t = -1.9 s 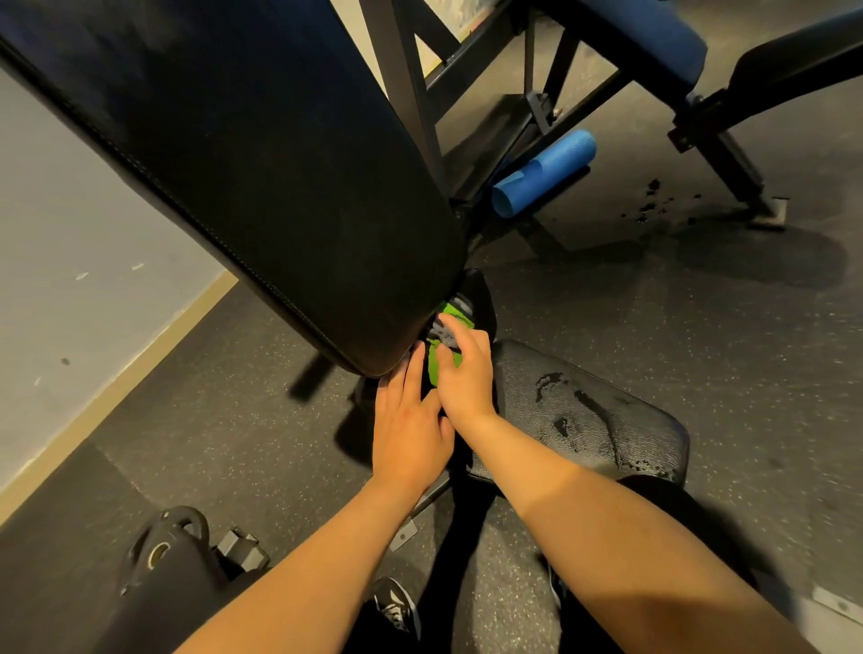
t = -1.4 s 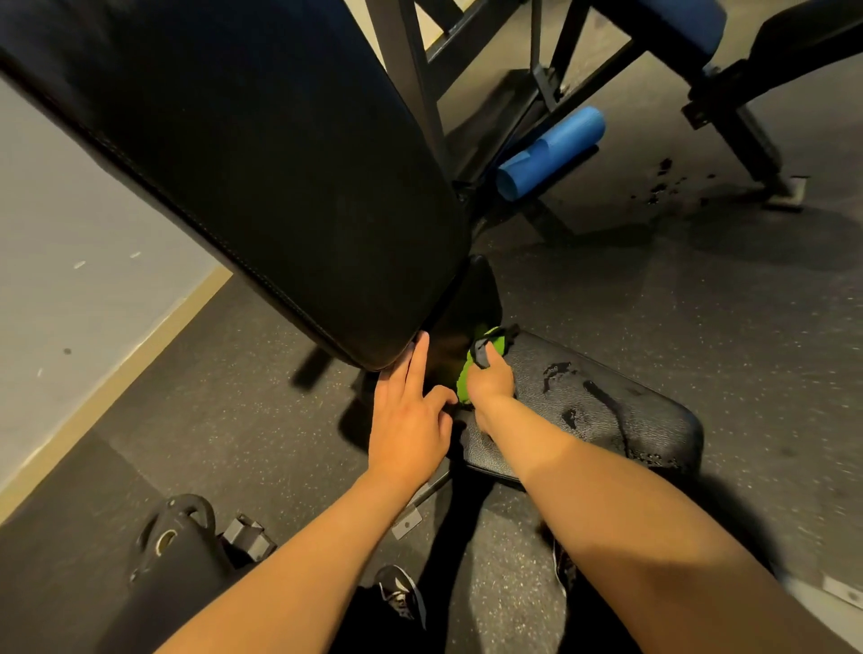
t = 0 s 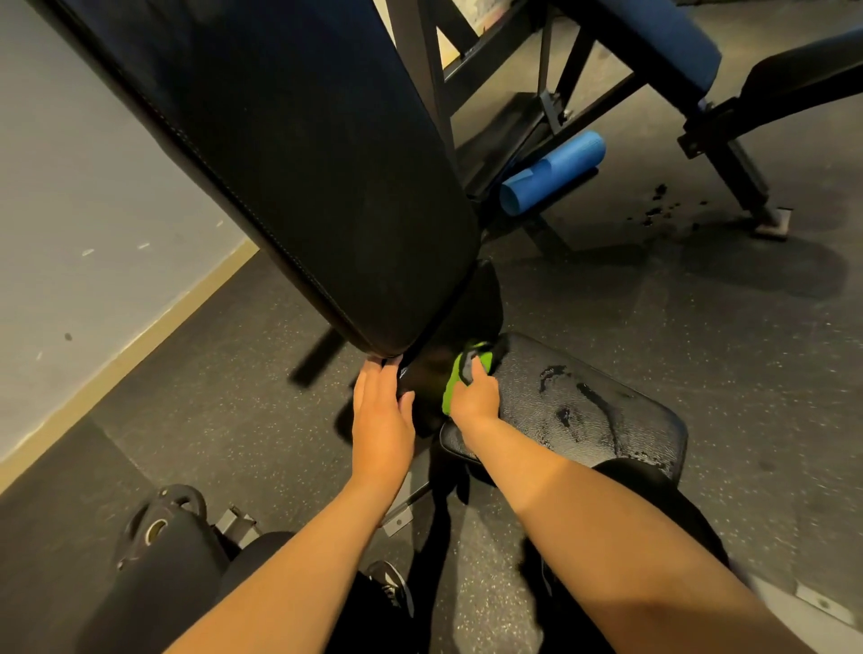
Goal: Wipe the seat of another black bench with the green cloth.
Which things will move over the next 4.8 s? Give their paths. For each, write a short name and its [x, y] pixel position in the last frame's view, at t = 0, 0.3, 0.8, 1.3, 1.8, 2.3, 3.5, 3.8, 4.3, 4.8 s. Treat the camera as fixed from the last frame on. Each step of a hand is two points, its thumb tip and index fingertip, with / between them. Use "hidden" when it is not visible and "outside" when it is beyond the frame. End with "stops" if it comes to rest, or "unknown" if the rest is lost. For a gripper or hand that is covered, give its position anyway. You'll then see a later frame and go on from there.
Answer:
green and gray cloth: [464, 373] [454, 369] [457, 365] [441, 364] [455, 393] [425, 364] [442, 394] [440, 412] [403, 381] [432, 401]
left hand: [410, 395]/[398, 355] [410, 395]/[400, 354] [407, 394]/[399, 356] [407, 399]/[387, 354] [404, 396]/[370, 359] [395, 393]/[371, 356] [382, 393]/[359, 369] [382, 391]/[358, 369] [363, 391]/[359, 369] [392, 416]/[371, 392]
right hand: [464, 383]/[476, 355] [450, 375]/[464, 351] [449, 365]/[451, 362] [439, 370]/[445, 349] [453, 399]/[465, 376] [413, 378]/[423, 340] [434, 405]/[451, 376] [433, 406]/[448, 391] [385, 399]/[417, 355] [409, 428]/[441, 390]

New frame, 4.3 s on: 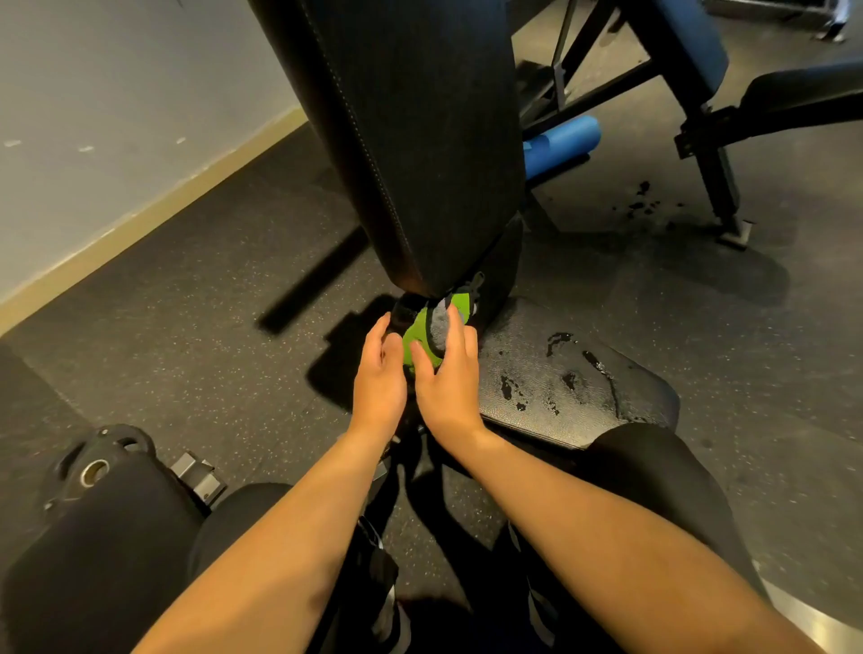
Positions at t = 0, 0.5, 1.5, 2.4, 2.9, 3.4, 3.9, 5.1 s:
green and gray cloth: [437, 326] [450, 352] [483, 406] [521, 416] [499, 365] [489, 338] [519, 300] [490, 359]
left hand: [393, 332]/[384, 310] [413, 362]/[388, 337] [465, 403]/[469, 395] [511, 426]/[516, 427] [476, 389]/[468, 368] [487, 397]/[474, 368] [485, 391]/[472, 359] [482, 395]/[479, 370]
right hand: [417, 342]/[453, 301] [424, 377]/[459, 343] [480, 409]/[481, 385] [529, 424]/[541, 403] [505, 375]/[507, 346] [501, 364]/[483, 346] [518, 320]/[512, 298] [498, 369]/[480, 358]

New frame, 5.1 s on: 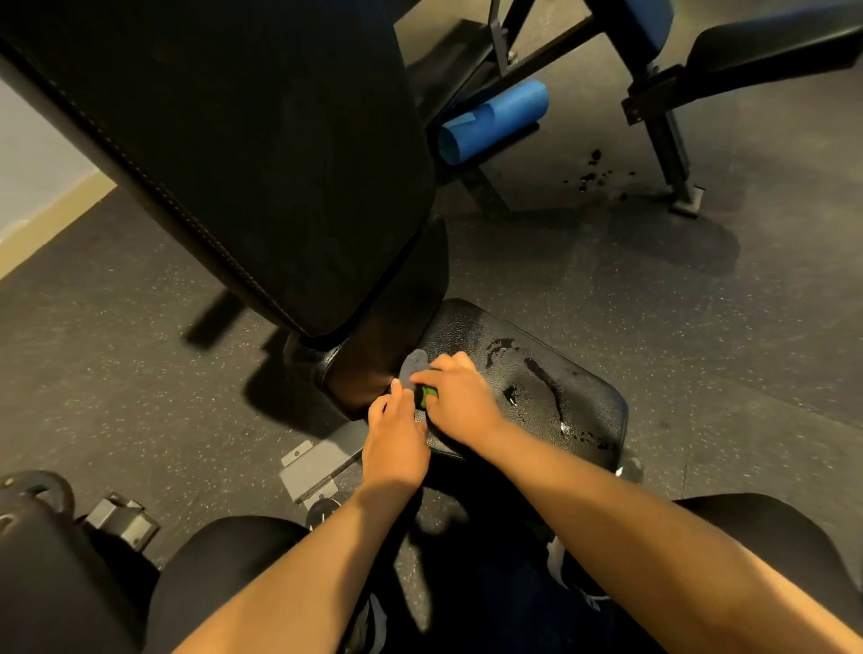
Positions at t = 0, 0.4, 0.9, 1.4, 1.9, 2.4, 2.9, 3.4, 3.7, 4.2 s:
green and gray cloth: [422, 378] [452, 315] [408, 402] [397, 399] [404, 396] [400, 433] [406, 417] [469, 419] [427, 421] [468, 351]
left hand: [416, 419]/[411, 390] [415, 419]/[405, 382] [384, 442]/[388, 410] [368, 451]/[375, 426] [366, 469]/[378, 427] [378, 457]/[378, 421] [383, 472]/[390, 421] [399, 464]/[400, 420] [406, 437]/[408, 403] [430, 429]/[412, 381]
right hand: [431, 389]/[412, 377] [455, 332]/[445, 310] [422, 422]/[399, 419] [414, 415]/[393, 387] [430, 411]/[406, 382] [417, 452]/[397, 417] [412, 444]/[402, 403] [470, 442]/[456, 395] [444, 444]/[421, 405] [468, 377]/[453, 338]

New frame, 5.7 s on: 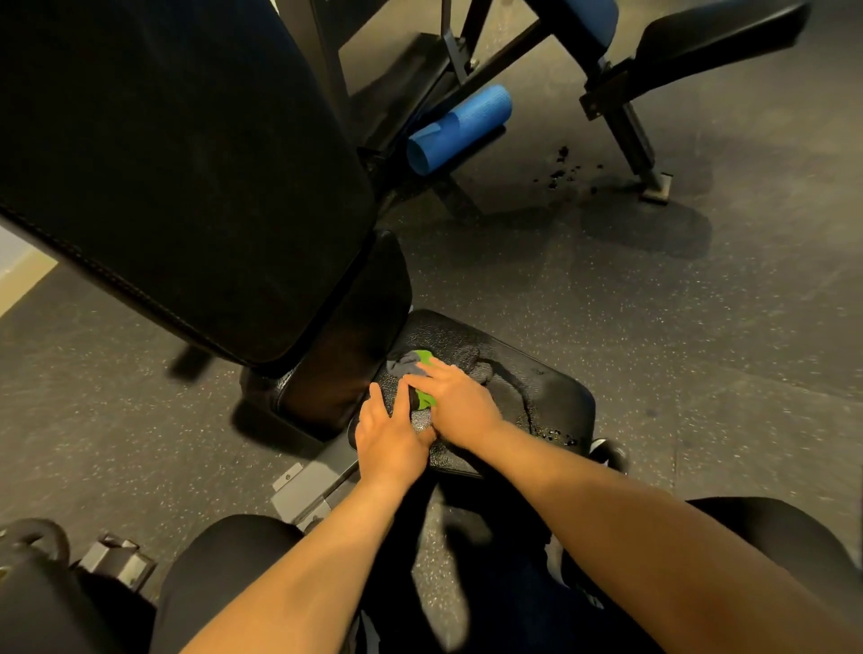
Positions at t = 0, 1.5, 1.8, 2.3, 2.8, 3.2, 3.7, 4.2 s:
green and gray cloth: [418, 376] [454, 340] [439, 352] [434, 386] [378, 447] [332, 463] [357, 452] [340, 451]
left hand: [430, 423]/[398, 376] [435, 422]/[406, 375] [432, 422]/[405, 375] [395, 457]/[379, 417] [366, 468]/[368, 456] [329, 472]/[315, 455] [348, 434]/[352, 431] [341, 452]/[343, 454]
right hand: [440, 404]/[406, 372] [463, 357]/[454, 339] [450, 384]/[434, 354] [435, 419]/[433, 387] [382, 483]/[363, 457] [362, 493]/[342, 433] [402, 467]/[385, 417] [430, 475]/[420, 430]

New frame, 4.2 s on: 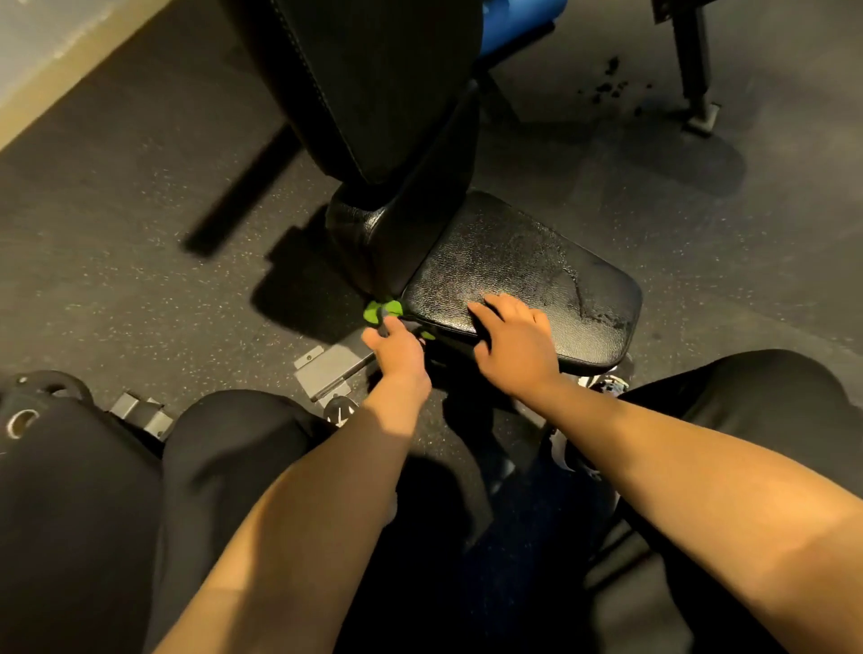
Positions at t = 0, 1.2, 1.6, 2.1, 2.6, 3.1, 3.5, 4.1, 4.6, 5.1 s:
green and gray cloth: [390, 318] [460, 324] [433, 322] [451, 346] [419, 324] [503, 345] [502, 337] [468, 304] [520, 324] [546, 351]
left hand: [393, 317]/[391, 323] [481, 337]/[453, 337] [443, 340]/[425, 338] [468, 343]/[451, 346] [438, 330]/[425, 335] [517, 360]/[500, 359] [520, 355]/[494, 353] [476, 332]/[468, 307] [512, 354]/[511, 317] [534, 374]/[537, 336]
right hand: [483, 342]/[476, 303] [532, 360]/[523, 319] [534, 362]/[527, 316] [519, 368]/[517, 317] [509, 360]/[503, 309] [558, 378]/[551, 332] [578, 381]/[561, 335] [576, 379]/[567, 338] [585, 379]/[582, 335] [575, 376]/[567, 333]

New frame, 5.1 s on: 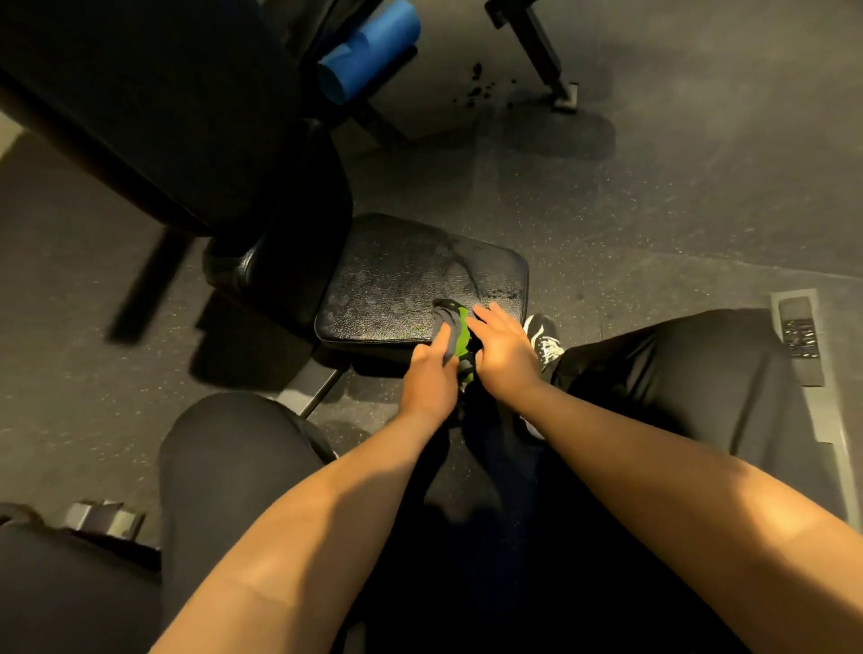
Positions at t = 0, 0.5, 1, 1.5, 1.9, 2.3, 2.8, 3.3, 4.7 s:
green and gray cloth: [456, 336] [357, 358] [405, 356] [445, 346] [550, 311] [510, 304] [471, 312] [533, 310] [529, 291]
left hand: [451, 359]/[445, 325] [365, 350]/[355, 359] [420, 363]/[408, 356] [463, 362]/[451, 345] [551, 338]/[549, 325] [515, 323]/[527, 307] [441, 346]/[420, 312] [483, 337]/[460, 309] [493, 326]/[469, 302]
right hand: [488, 351]/[472, 315] [446, 361]/[428, 321] [463, 357]/[438, 328] [515, 354]/[499, 314] [557, 333]/[555, 328] [513, 319]/[513, 295] [458, 343]/[454, 319] [525, 331]/[534, 306] [519, 312]/[513, 288]

